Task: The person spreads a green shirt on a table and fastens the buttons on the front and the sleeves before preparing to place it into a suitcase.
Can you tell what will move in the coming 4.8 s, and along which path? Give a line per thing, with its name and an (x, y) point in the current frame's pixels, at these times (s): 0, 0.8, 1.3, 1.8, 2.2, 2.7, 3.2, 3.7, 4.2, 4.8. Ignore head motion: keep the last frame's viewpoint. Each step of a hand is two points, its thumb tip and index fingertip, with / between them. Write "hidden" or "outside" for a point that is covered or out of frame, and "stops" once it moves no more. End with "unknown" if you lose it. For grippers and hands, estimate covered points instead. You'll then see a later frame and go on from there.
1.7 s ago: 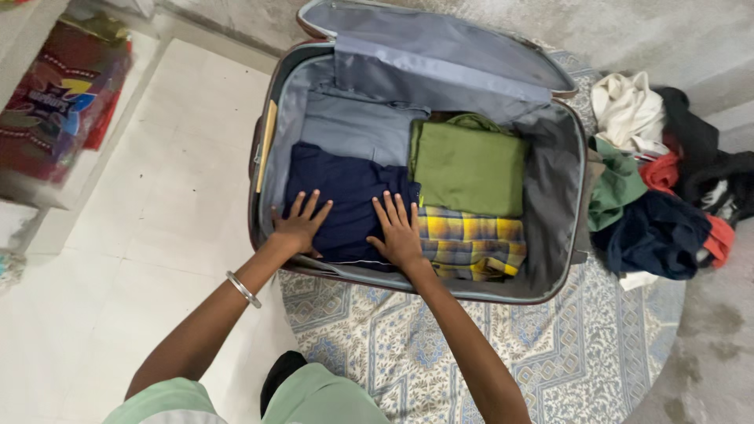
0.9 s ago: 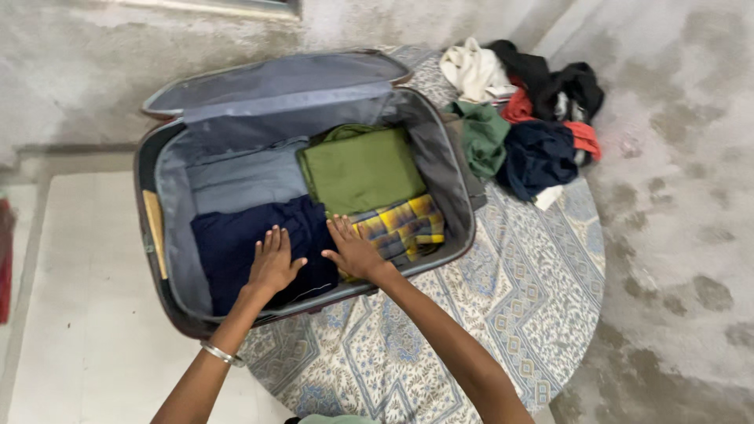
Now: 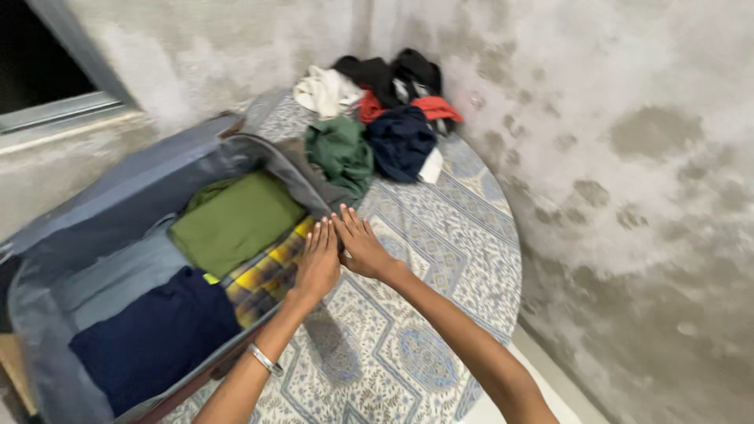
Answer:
green button-up shirt: (339, 153) (339, 153) (339, 153) (339, 153) (339, 153) (339, 153) (358, 161) (390, 214) (378, 204) (382, 239)
left hand: (332, 255)/(328, 222) (398, 260)/(391, 241) (402, 276)/(399, 265) (404, 275)/(395, 253) (401, 273)/(390, 253) (377, 234)/(366, 226) (380, 225)/(376, 212) (465, 328)/(467, 329) (401, 292)/(397, 283) (392, 284)/(364, 264)
right hand: (339, 256)/(334, 214) (406, 260)/(415, 235) (405, 267)/(415, 250) (406, 269)/(420, 248) (406, 269)/(411, 249) (406, 272)/(410, 250) (408, 269)/(412, 248) (421, 297)/(427, 274) (411, 279)/(407, 274) (392, 338)/(389, 336)

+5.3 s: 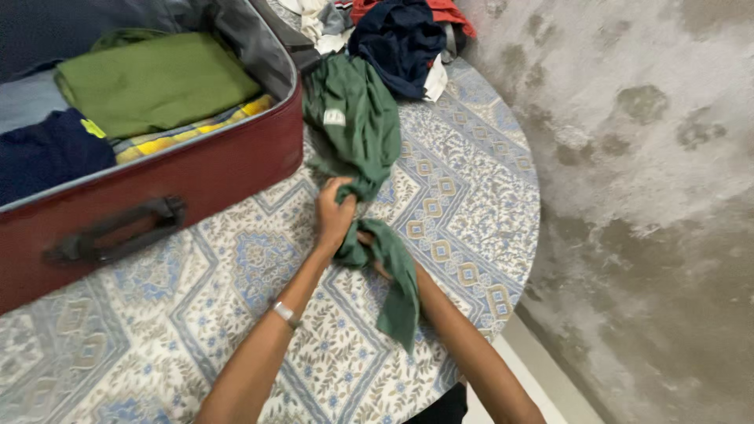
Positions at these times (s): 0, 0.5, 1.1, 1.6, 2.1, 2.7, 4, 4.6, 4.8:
green button-up shirt: (356, 139) (342, 158) (340, 169) (339, 165) (328, 157) (325, 200) (357, 238) (399, 269) (395, 280)
left hand: (351, 199)/(353, 184) (281, 202)/(272, 181) (353, 255)/(355, 243) (249, 231)/(239, 201) (367, 182)/(367, 157) (401, 275)/(376, 278) (380, 324)/(394, 307) (447, 374)/(455, 361) (369, 241)/(358, 222)
right hand: (362, 227)/(356, 220) (367, 226)/(362, 216) (358, 242)/(354, 216) (358, 241)/(351, 221) (412, 209)/(408, 201) (432, 203)/(407, 198) (465, 183)/(475, 178) (519, 203)/(528, 184) (450, 173)/(467, 152)

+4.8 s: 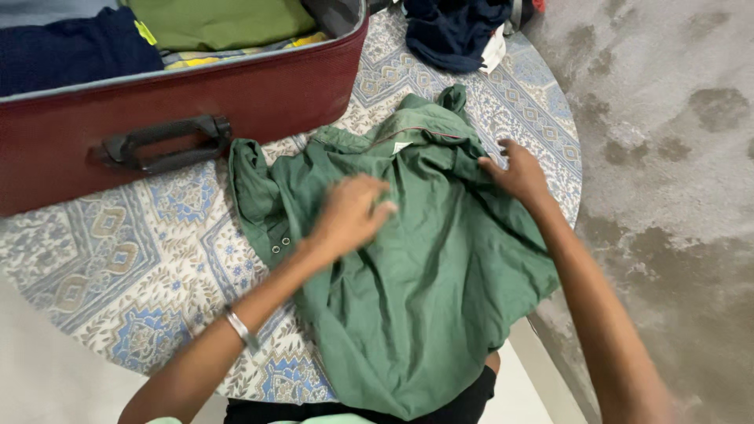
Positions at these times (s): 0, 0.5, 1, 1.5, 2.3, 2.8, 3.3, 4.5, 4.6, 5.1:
green button-up shirt: (412, 253) (397, 268) (404, 277) (395, 281) (394, 278) (387, 283) (380, 280) (405, 264) stops
left hand: (393, 210)/(385, 190) (305, 211)/(275, 155) (213, 189)/(201, 149) (218, 233)/(198, 211) (340, 308)/(353, 283) (347, 316)/(356, 294) (389, 369)/(398, 351) (167, 219)/(174, 216) (77, 175)/(86, 180) (147, 282)/(153, 254)
right hand: (482, 162)/(502, 144) (532, 151)/(542, 141) (347, 225)/(334, 217) (312, 181)/(316, 198) (306, 193)/(304, 191) (310, 225)/(305, 223) (317, 221)/(312, 219) (314, 218)/(307, 216) (314, 221)/(306, 219) (315, 224)/(307, 223)

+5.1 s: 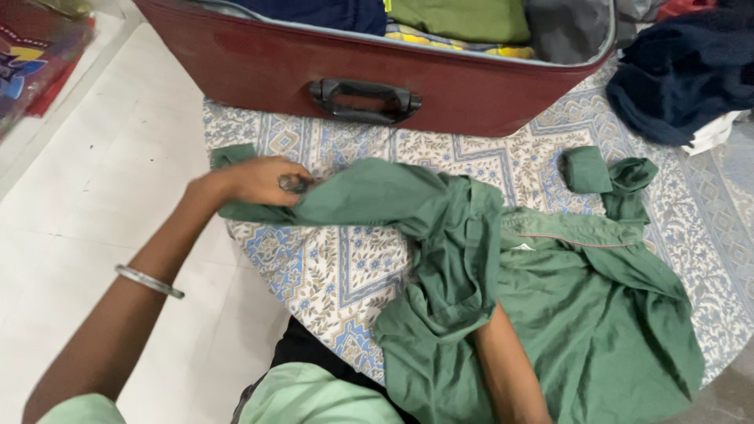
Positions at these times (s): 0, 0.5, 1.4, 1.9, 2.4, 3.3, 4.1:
green button-up shirt: (518, 300) (517, 302) (509, 292) (517, 298) (511, 297) (490, 300) (475, 317)
left hand: (298, 202)/(307, 182) (243, 136)/(226, 125) (250, 254)/(274, 269) (61, 155)/(78, 152) (73, 118)/(83, 121) (434, 228)/(438, 224) (590, 245)/(604, 249)
right hand: (440, 221)/(431, 216) (440, 222)/(431, 217) (446, 215)/(436, 210) (446, 219)/(434, 215) (436, 194)/(424, 191) (503, 236)/(485, 229) (660, 301)/(678, 300)

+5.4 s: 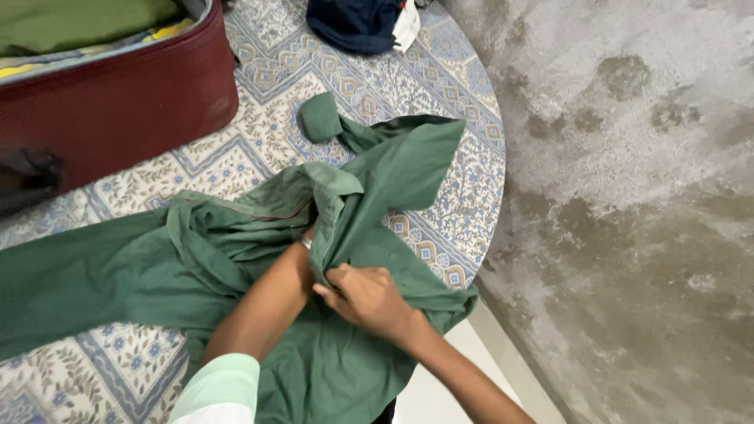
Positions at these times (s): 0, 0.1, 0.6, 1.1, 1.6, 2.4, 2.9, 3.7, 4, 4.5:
green button-up shirt: (312, 312) (315, 309) (314, 291) (310, 286) (300, 287) (314, 281) (310, 288) (318, 282) (316, 290) (325, 294)
left hand: (361, 182)/(380, 180) (362, 184)/(380, 183) (332, 191)/(350, 192) (333, 184)/(352, 183) (332, 181)/(349, 180) (344, 163)/(359, 162) (355, 170)/(368, 169) (388, 134)/(399, 132) (378, 166)/(390, 162) (215, 193)/(236, 186)
right hand: (317, 290)/(333, 280) (313, 286)/(334, 272) (463, 165)/(407, 148) (546, 102)/(532, 113) (493, 141)/(499, 141) (526, 112)/(532, 115) (497, 149)/(498, 155) (434, 136)/(445, 113) (422, 142)/(427, 120) (428, 134)/(428, 119)

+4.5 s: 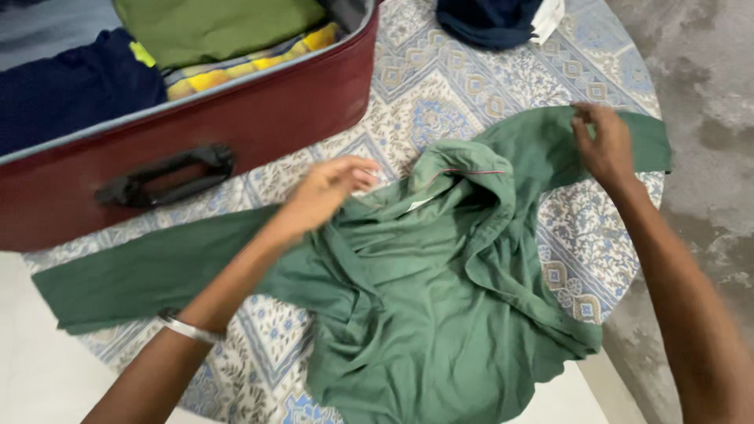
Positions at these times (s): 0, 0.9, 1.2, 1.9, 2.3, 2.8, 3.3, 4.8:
green button-up shirt: (430, 283) (401, 262) (394, 248) (410, 255) (399, 247) (409, 255) (416, 261) (403, 259)
left hand: (358, 174)/(375, 168) (269, 148)/(276, 149) (281, 159)/(267, 136) (334, 205)/(299, 153) (338, 420)/(373, 339) outside/(324, 374) outside/(334, 418) (339, 196)/(326, 158)
right hand: (570, 125)/(572, 107) (487, 103)/(482, 102) (480, 99)/(475, 94) (444, 157)/(472, 111) (496, 241)/(516, 204) (613, 249)/(611, 250) (608, 326)/(614, 301) (356, 168)/(371, 151)

